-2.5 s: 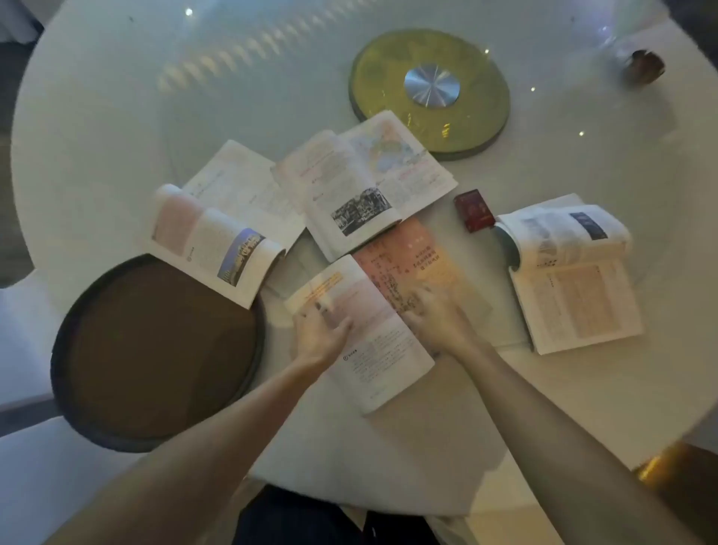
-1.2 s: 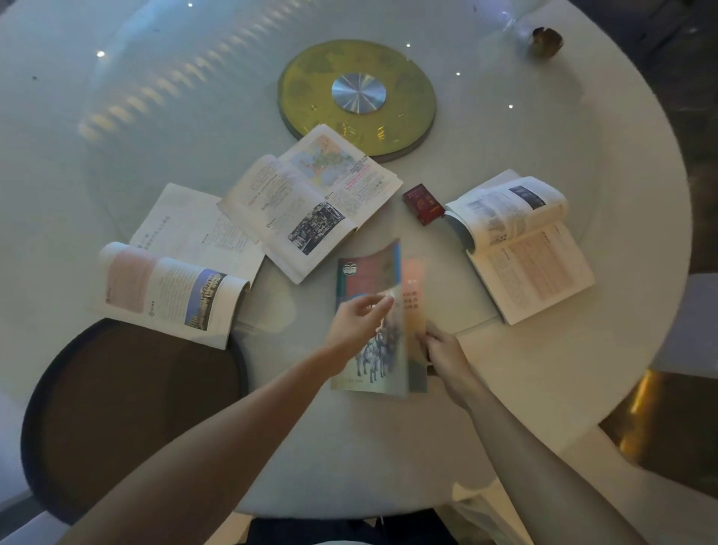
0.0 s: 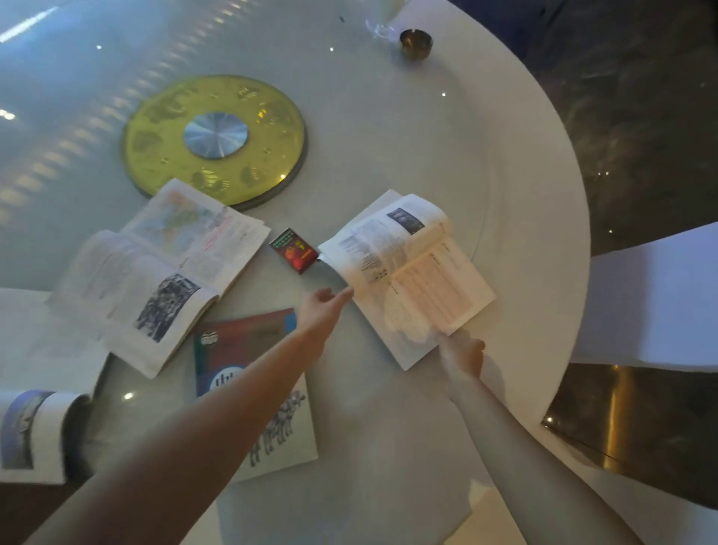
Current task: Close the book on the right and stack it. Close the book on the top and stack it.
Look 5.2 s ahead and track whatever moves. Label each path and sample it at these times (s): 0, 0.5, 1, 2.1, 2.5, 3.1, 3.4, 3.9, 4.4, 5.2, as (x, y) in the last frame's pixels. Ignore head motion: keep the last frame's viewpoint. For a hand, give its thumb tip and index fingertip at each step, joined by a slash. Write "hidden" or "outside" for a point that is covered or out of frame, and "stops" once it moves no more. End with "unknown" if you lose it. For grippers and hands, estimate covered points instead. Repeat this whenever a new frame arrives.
Chinese history textbook with golden relief cover: (406, 278) (437, 287) (434, 295) (282, 380) (280, 382) (296, 400) stops
world history textbook with warship cover: (160, 273) (160, 273) (160, 273) (160, 273) (160, 273) (156, 267) (168, 267) (176, 245) (182, 255) (226, 302)
left hand: (352, 286)/(339, 291) (381, 287)/(382, 287) (392, 323)/(399, 307) (215, 424)/(212, 421) (203, 422)/(190, 407) (143, 324)/(127, 357) (146, 305)/(142, 335) (156, 246)/(148, 253) (160, 284)/(151, 290) (172, 333)/(182, 331)
right hand: (432, 329)/(441, 338) (445, 325)/(442, 313) (455, 320)/(455, 308) (303, 394)/(297, 391) (296, 394)/(297, 375) (232, 246)/(241, 235) (230, 236)/(251, 219) (227, 253)/(230, 244) (223, 266)/(221, 260) (274, 299)/(274, 300)

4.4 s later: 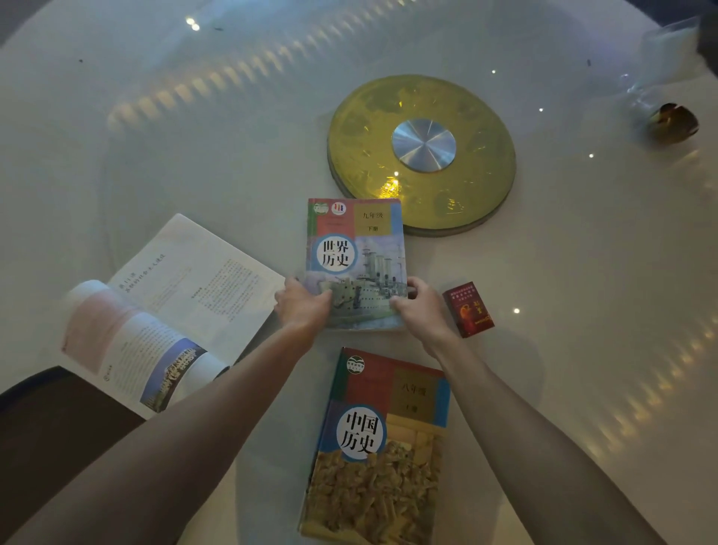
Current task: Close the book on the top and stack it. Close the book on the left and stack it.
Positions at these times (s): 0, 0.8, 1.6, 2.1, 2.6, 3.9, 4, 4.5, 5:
world history textbook with warship cover: (356, 264) (398, 348) (379, 456) stops
world history textbook with plain beige cover: (171, 315) (171, 315) (171, 315) (194, 315) (210, 315) (280, 353) (278, 356) (335, 325) (392, 419)
left hand: (331, 289)/(314, 285) (345, 364)/(354, 367) (318, 464)/(306, 448) (119, 384)/(101, 387) (112, 375)/(117, 398) (227, 382)/(211, 383) (222, 384)/(210, 383) (281, 356)/(291, 336) (346, 436)/(348, 421)
right hand: (394, 297)/(393, 288) (450, 370)/(446, 368) (430, 466)/(441, 458) (265, 340)/(286, 309) (232, 295)/(259, 267) (307, 380)/(303, 394) (306, 384)/(303, 392) (372, 371)/(356, 371) (437, 455)/(438, 468)

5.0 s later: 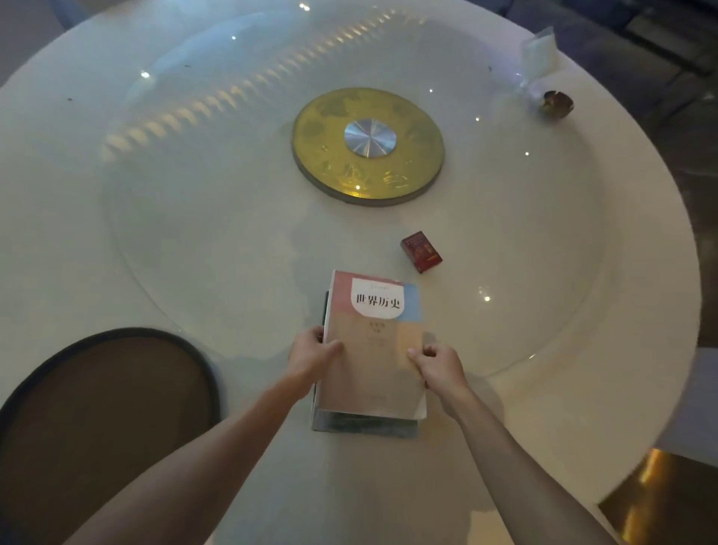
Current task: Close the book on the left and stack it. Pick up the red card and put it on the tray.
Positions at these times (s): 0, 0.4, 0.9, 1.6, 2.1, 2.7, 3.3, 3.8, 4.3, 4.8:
world history textbook with plain beige cover: (374, 345) (370, 355) (369, 361) (363, 341) (358, 307) stops
small red card box: (421, 252) (421, 252) (421, 252) (421, 252) (421, 252) (421, 252) (422, 249) (396, 255) (274, 289) (138, 391)
left hand: (336, 344)/(337, 337) (324, 359)/(325, 359) (321, 382)/(332, 376) (325, 351)/(328, 353) (326, 330)/(321, 316) (334, 383)/(311, 321) (388, 285)/(371, 270) (382, 253)/(372, 254) (260, 296)/(257, 300) (130, 411)/(118, 420)
right hand: (409, 352)/(412, 364) (410, 365)/(417, 367) (412, 363)/(414, 380) (401, 340)/(400, 353) (396, 307)/(396, 310) (356, 262)/(357, 255) (422, 268)/(440, 256) (408, 274)/(400, 245) (296, 299)/(292, 282) (140, 377)/(151, 358)

